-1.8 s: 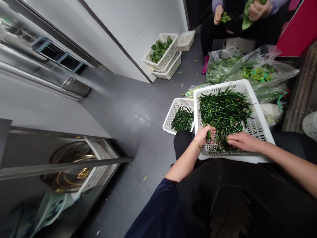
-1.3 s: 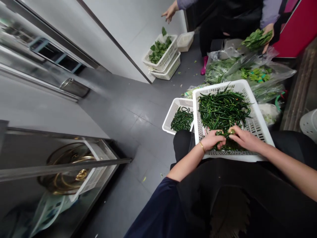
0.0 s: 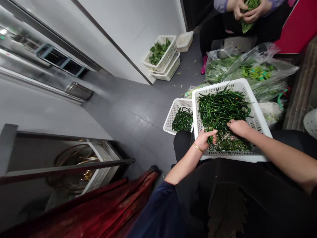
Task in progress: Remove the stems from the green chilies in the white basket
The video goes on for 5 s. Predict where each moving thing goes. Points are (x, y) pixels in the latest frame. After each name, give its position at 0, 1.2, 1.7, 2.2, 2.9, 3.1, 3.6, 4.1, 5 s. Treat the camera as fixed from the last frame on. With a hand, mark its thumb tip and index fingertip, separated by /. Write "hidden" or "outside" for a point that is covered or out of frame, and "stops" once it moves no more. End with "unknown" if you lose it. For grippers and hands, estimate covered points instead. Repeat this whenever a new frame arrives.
bunch of green chilies: (211, 139) (214, 139) (219, 143) (212, 140) (212, 143) (210, 140) (215, 139) (218, 139) (208, 141)
left hand: (217, 131)/(215, 133) (219, 131)/(219, 135) (225, 137)/(226, 138) (217, 132)/(216, 133) (221, 138)/(218, 138) (214, 134)/(216, 135) (219, 132)/(219, 132) (222, 142)/(223, 135) (213, 135)/(213, 133)
right hand: (231, 127)/(231, 127) (240, 128)/(238, 125) (228, 143)/(232, 145) (234, 130)/(238, 132) (223, 146)/(229, 148) (222, 124)/(219, 123) (219, 141)/(225, 144) (215, 146)/(226, 152) (224, 126)/(223, 127)

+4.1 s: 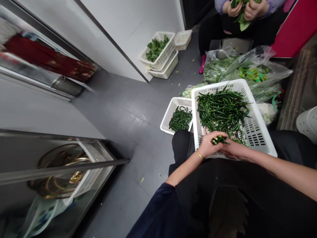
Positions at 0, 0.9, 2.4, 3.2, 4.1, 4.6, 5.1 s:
bunch of green chilies: (218, 139) (208, 141) (213, 144) (177, 114) hidden hidden hidden
left hand: (223, 142)/(224, 135) (214, 135)/(213, 133) (220, 145)/(220, 140) (181, 112)/(174, 104) (218, 135)/(218, 138) (223, 131)/(219, 136) (232, 145)/(226, 146)
right hand: (215, 146)/(225, 152) (223, 126)/(222, 127) (227, 134)/(225, 143) (221, 124)/(217, 124) (227, 144)/(231, 150) (221, 137)/(226, 142) (230, 138)/(235, 146)

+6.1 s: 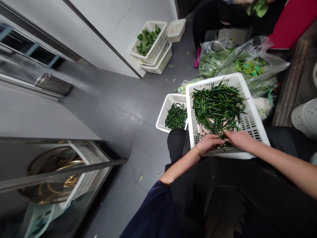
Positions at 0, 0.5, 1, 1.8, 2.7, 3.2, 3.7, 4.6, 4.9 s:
bunch of green chilies: (221, 138) (203, 136) (209, 133) (215, 141) (206, 135) (202, 136) (197, 135) (212, 139) (217, 145)
left hand: (224, 141)/(220, 144) (208, 132)/(211, 131) (217, 133)/(216, 132) (221, 142)/(217, 144) (215, 133)/(214, 136) (208, 130)/(207, 130) (203, 127)/(203, 128) (221, 138)/(218, 136) (224, 152)/(220, 153)
right hand: (225, 136)/(228, 134) (232, 119)/(231, 118) (218, 136)/(226, 138) (222, 139)/(227, 142) (228, 121)/(233, 115) (228, 123)/(229, 125) (221, 132)/(224, 132) (220, 138)/(220, 136) (224, 149)/(227, 154)

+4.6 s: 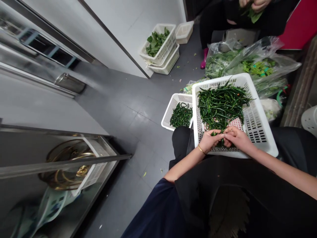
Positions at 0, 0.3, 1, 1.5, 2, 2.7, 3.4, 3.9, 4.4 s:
bunch of green chilies: (216, 137) (221, 143) (205, 138) (214, 137) (218, 137) (210, 139) (208, 135) (224, 140) (210, 137)
left hand: (225, 136)/(222, 134) (228, 149)/(224, 150) (213, 135)/(216, 138) (221, 128)/(224, 133) (224, 130)/(222, 132) (220, 131)/(218, 132) (215, 129)/(214, 132) (233, 147)/(229, 145) (218, 132)/(220, 132)
right hand: (224, 135)/(225, 134) (228, 147)/(231, 152) (229, 129)/(232, 130) (239, 131)/(238, 131) (227, 144)/(235, 149) (239, 122)/(241, 124) (240, 126)/(239, 127) (229, 141)/(234, 144) (228, 126)/(231, 123)

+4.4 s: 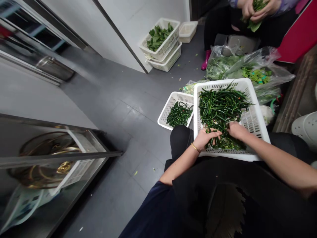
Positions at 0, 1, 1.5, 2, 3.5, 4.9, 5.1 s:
bunch of green chilies: (211, 138) (212, 136) (223, 144) (210, 140) (206, 137) (212, 142) (212, 139)
left hand: (220, 133)/(220, 134) (223, 134)/(221, 131) (227, 148)/(224, 147) (214, 133)/(214, 134) (209, 131)/(208, 130) (215, 136)/(216, 136) (219, 133)/(217, 133)
right hand: (226, 129)/(229, 126) (240, 130)/(242, 134) (228, 146)/(234, 151) (234, 125)/(234, 121) (231, 129)/(238, 129) (223, 124)/(227, 124) (222, 132)/(226, 136)

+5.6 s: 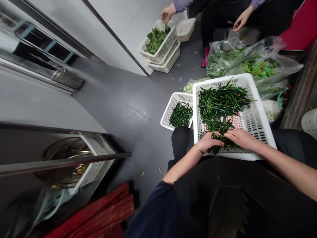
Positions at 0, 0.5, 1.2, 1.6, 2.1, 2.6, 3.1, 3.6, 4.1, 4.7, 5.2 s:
bunch of green chilies: (216, 143) (211, 142) (218, 144) (219, 143) (220, 143) (211, 141) (212, 141) (192, 124) (182, 114) hidden hidden
green chili: hidden hidden hidden hidden hidden hidden hidden hidden (224, 122) (227, 132) (208, 133)
left hand: (226, 146)/(222, 140) (217, 136)/(216, 136) (224, 140)/(224, 139) (228, 147)/(227, 141) (229, 150)/(229, 144) (217, 138)/(217, 136) (221, 137)/(219, 134) (198, 121)/(198, 119) (181, 104)/(178, 100) (230, 136)/(225, 134) (213, 129)/(212, 128)
right hand: (224, 135)/(231, 141) (214, 121)/(217, 121) (225, 133)/(224, 130) (229, 128)/(227, 131) (228, 134)/(240, 142) (236, 140)/(242, 138) (229, 134)/(231, 137) (238, 140)/(237, 140) (229, 124)/(226, 124) (228, 130)/(233, 135) (244, 135)/(239, 131)

